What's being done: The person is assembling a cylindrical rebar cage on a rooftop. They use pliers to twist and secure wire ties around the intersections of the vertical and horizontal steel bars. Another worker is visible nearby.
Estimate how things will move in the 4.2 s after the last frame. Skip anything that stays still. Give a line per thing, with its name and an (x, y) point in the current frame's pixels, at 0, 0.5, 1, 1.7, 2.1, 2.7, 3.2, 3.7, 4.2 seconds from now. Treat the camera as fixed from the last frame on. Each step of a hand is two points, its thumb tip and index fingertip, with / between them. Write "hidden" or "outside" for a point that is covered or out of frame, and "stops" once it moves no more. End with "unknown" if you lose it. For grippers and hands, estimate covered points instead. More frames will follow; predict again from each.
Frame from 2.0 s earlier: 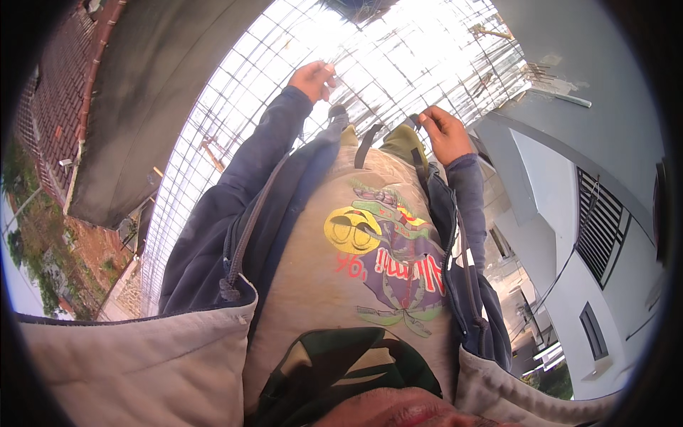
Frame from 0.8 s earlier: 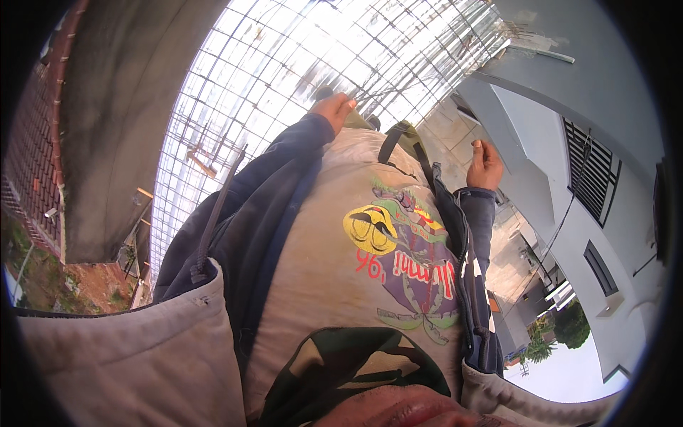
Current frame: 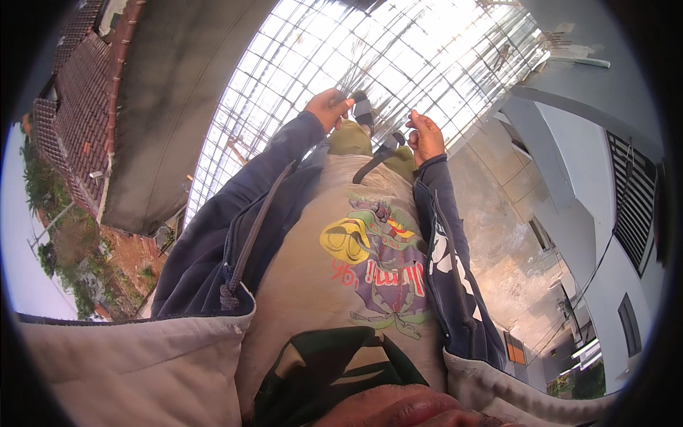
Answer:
bunch of thin tie wires: (350, 90) (355, 132) (331, 126) (238, 118) (248, 122) (290, 108) (319, 114) (322, 117) (267, 105)
left hand: (353, 101)/(345, 106) (353, 135)/(349, 139) (328, 134)/(323, 140) (234, 126)/(235, 129) (244, 128)/(248, 133) (293, 120)/(296, 123) (315, 130)/(316, 134) (320, 132)/(321, 136) (260, 117)/(265, 118)
right hand: (414, 113)/(413, 118) (363, 134)/(360, 136) (372, 141)/(366, 146) (561, 209)/(552, 217) (479, 224)/(475, 219) (387, 152)/(386, 158) (328, 122)/(330, 125) (329, 121)/(329, 124) (466, 133)/(461, 138)

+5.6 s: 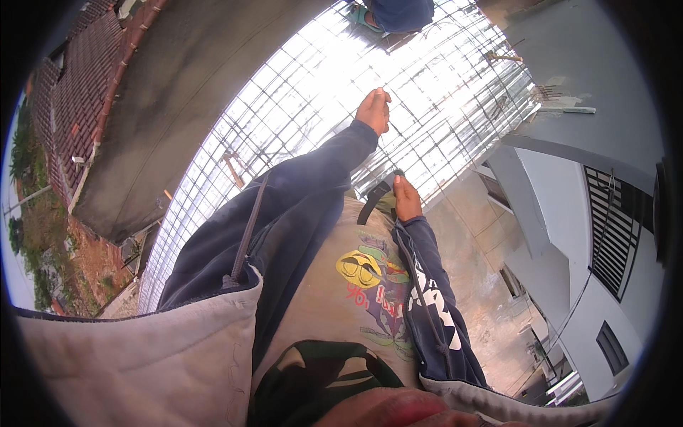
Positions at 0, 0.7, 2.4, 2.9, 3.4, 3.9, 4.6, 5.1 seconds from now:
bunch of thin tie wires: (385, 105) (493, 172) (522, 166) (534, 157) (558, 136) (577, 123) (603, 112) (611, 112)
left hand: (380, 89)/(390, 102) (504, 151)/(513, 152) (503, 159)/(496, 164) (516, 152)/(510, 156) (550, 126)/(546, 129) (563, 108)/(561, 112) (579, 96)/(576, 98) (615, 87)/(611, 88)
right hand: (397, 178)/(395, 187) (498, 185)/(495, 164) (569, 179)/(565, 172) (568, 170)/(563, 164) (579, 146)/(577, 143) (601, 137)/(601, 134) (622, 120)/(619, 116) (609, 116)/(604, 113)

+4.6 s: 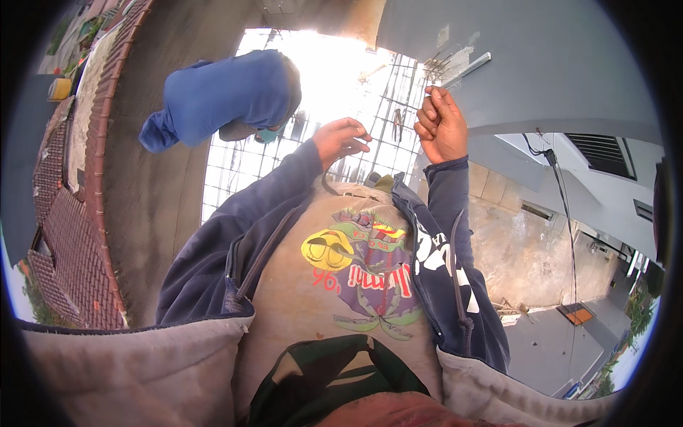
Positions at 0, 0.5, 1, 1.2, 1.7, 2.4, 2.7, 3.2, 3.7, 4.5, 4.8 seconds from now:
bunch of thin tie wires: (401, 115) (404, 110) (385, 109) (401, 97) (382, 122) (349, 122) (360, 123) (373, 128) (351, 121) (331, 90) (324, 71)
left hand: (361, 129)/(362, 132) (385, 71)/(387, 73) (384, 88)/(384, 88) (382, 104)/(382, 104) (361, 114)/(366, 118) (343, 116)/(345, 117) (357, 120)/(356, 121) (370, 125)/(367, 126) (347, 121)/(346, 130) (328, 89)/(329, 95) (319, 38)/(319, 42)
right hand: (436, 93)/(428, 92) (405, 118)/(400, 118) (389, 124)/(388, 118) (426, 90)/(418, 82) (408, 102)/(401, 103) (354, 133)/(351, 129) (361, 129)/(356, 128) (377, 130)/(380, 120) (354, 122)/(356, 119) (331, 94)/(335, 88) (335, 91)/(328, 97)

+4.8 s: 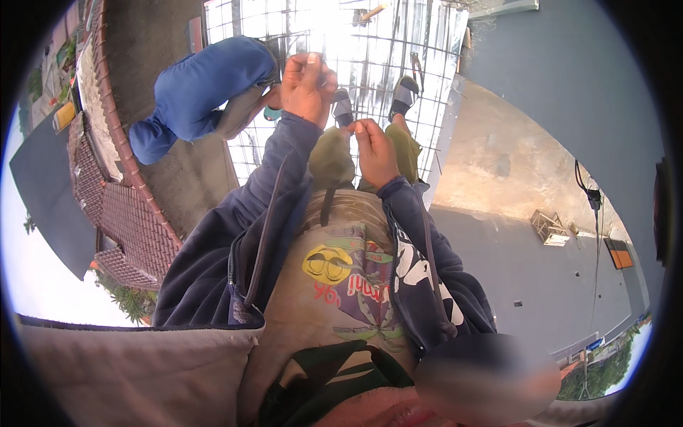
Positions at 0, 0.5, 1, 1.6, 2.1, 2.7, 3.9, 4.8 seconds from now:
bunch of thin tie wires: (337, 105) (390, 54) (466, 112) (424, 54) (415, 59) (442, 97) hidden hidden
left hand: (312, 57)/(315, 60) (331, 4)/(345, 6) (457, 115)/(450, 115) (399, 59)/(408, 62) (378, 60)/(381, 58) (370, 90)/(388, 79) unknown
right hand: (360, 127)/(351, 129) (433, 102)/(431, 85) (495, 125)/(483, 114) (445, 63)/(447, 30) (469, 106)/(449, 66) (552, 193)/(553, 164) unknown

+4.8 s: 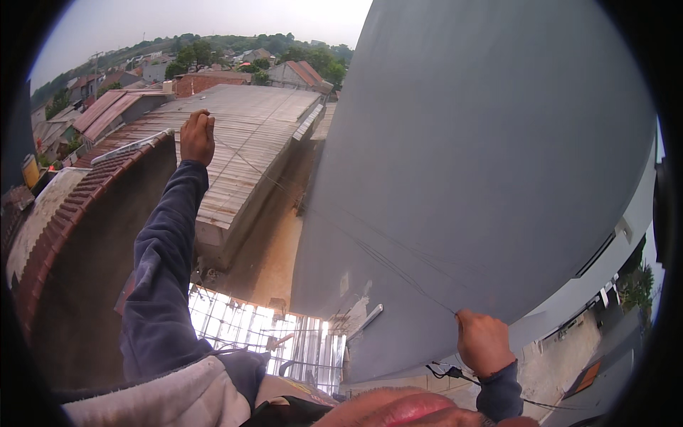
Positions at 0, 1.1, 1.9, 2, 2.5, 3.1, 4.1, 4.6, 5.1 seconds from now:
bunch of thin tie wires: (341, 230) (350, 178) (317, 356) (297, 272) (315, 307) (335, 306) (340, 327) (338, 294) (342, 275)
left hand: (210, 118)/(207, 119) (180, 104)/(178, 104) (211, 238)/(216, 220) (217, 248)/(222, 230) (313, 289)/(317, 267) (299, 311)/(286, 307) (292, 354)/(301, 350) (253, 264)/(254, 260) (222, 210)/(219, 215)
right hand: (460, 330)/(462, 323) (504, 295)/(504, 284) (432, 312)/(422, 312) (425, 297)/(418, 298) (390, 298)/(385, 294) (425, 300)/(420, 294) (463, 271)/(459, 263) (448, 292)/(448, 291) (456, 315)/(453, 312)

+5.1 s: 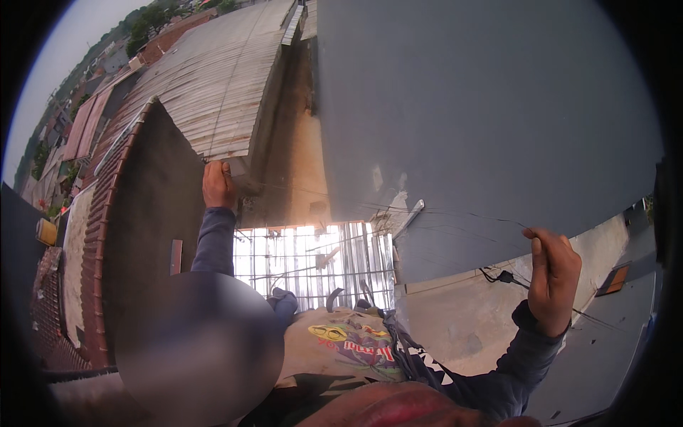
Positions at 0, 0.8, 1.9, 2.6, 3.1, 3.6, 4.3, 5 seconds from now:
bunch of thin tie wires: (379, 207) (385, 295) (378, 277) hidden hidden hidden hidden hidden
left hand: (226, 163)/(225, 168) (360, 264)/(362, 253) (342, 290)/(342, 292) (339, 282)/(337, 278) (354, 252)/(356, 251) unknown
right hand: (519, 258)/(515, 253) (396, 292)/(392, 293) (391, 231)/(387, 232) (374, 291)/(379, 290) (367, 291)/(371, 289) (379, 263)/(382, 264) (363, 271)/(356, 260) (370, 267)/(363, 261)

